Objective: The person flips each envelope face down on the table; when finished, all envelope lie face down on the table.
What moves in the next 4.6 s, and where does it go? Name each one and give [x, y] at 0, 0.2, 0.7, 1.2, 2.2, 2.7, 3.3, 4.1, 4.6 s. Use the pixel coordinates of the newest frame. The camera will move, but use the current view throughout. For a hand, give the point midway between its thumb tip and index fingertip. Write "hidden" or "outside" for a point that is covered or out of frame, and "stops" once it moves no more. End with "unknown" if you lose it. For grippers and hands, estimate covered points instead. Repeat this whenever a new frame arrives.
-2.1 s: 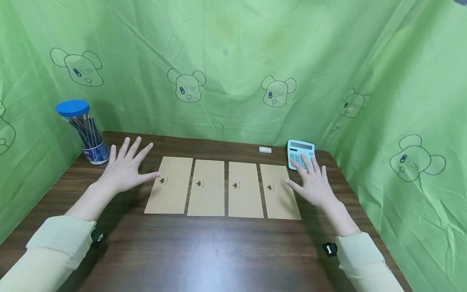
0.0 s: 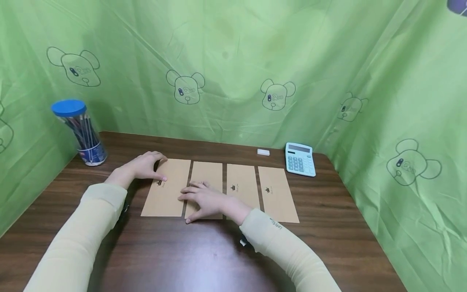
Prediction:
brown paper envelope: [167, 187] [167, 187] [167, 186] [167, 185] [172, 181] [171, 176] [165, 174] [166, 180] [167, 184]
left hand: [164, 169] [165, 169] [158, 163] [156, 159] [156, 150] [160, 141] [165, 137] [155, 150] [161, 164]
right hand: [179, 212] [179, 212] [179, 212] [178, 209] [158, 182] [166, 181] [177, 184] [175, 192] [175, 196]

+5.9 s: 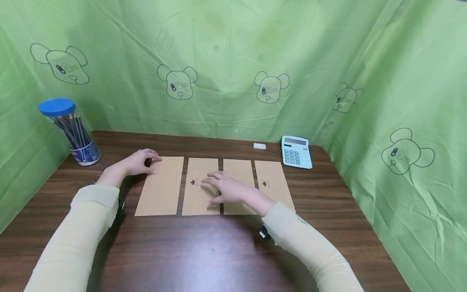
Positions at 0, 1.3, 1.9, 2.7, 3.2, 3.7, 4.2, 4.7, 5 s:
brown paper envelope: [201, 186] [201, 186] [202, 183] [204, 182] [207, 180] [208, 177] [207, 175] [208, 177] [210, 177]
left hand: [156, 167] [194, 164] [188, 159] [190, 158] [193, 153] [196, 145] [205, 142] [204, 141] [193, 146]

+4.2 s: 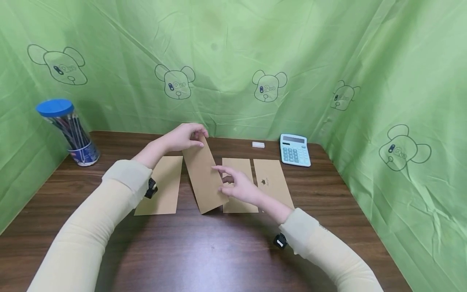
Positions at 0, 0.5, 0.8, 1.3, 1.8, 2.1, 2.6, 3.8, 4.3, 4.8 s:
brown paper envelope: [205, 174] [207, 176] [208, 176] [205, 177] [202, 180] [201, 182] stops
left hand: [203, 141] [202, 140] [192, 145] [189, 150] [189, 160] [190, 164] [190, 167] [199, 162] [227, 166] [227, 167]
right hand: [213, 179] [219, 182] [220, 183] [216, 186] [212, 188] [210, 191] [210, 192] [251, 199] stops

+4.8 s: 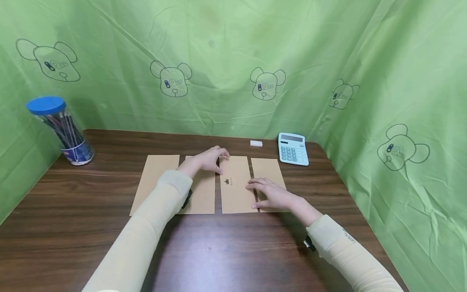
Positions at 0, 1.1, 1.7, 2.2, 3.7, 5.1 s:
brown paper envelope: [237, 183] [239, 183] [243, 183] [241, 178] [242, 172] [237, 185]
left hand: [225, 166] [224, 161] [226, 154] [231, 145] [226, 148] [225, 172]
right hand: [249, 198] [246, 196] [239, 184] [243, 177] [252, 183] [245, 197]

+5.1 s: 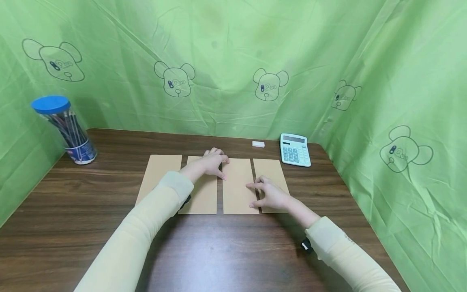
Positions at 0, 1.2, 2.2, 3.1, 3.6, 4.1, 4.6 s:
brown paper envelope: [272, 179] [272, 179] [275, 182] [276, 186] [279, 188] [285, 188] [285, 189]
left hand: [227, 172] [227, 171] [259, 171] [259, 168] [257, 170] [261, 168] [264, 162]
right hand: [247, 197] [283, 198] [283, 198] [284, 198] [282, 194] [282, 192] [290, 186]

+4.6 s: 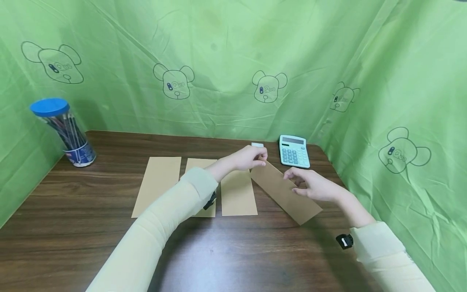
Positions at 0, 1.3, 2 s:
brown paper envelope: [285, 191] [277, 187] [272, 189]
left hand: [264, 163] [258, 192] [258, 195]
right hand: [289, 187] [284, 185] [278, 187]

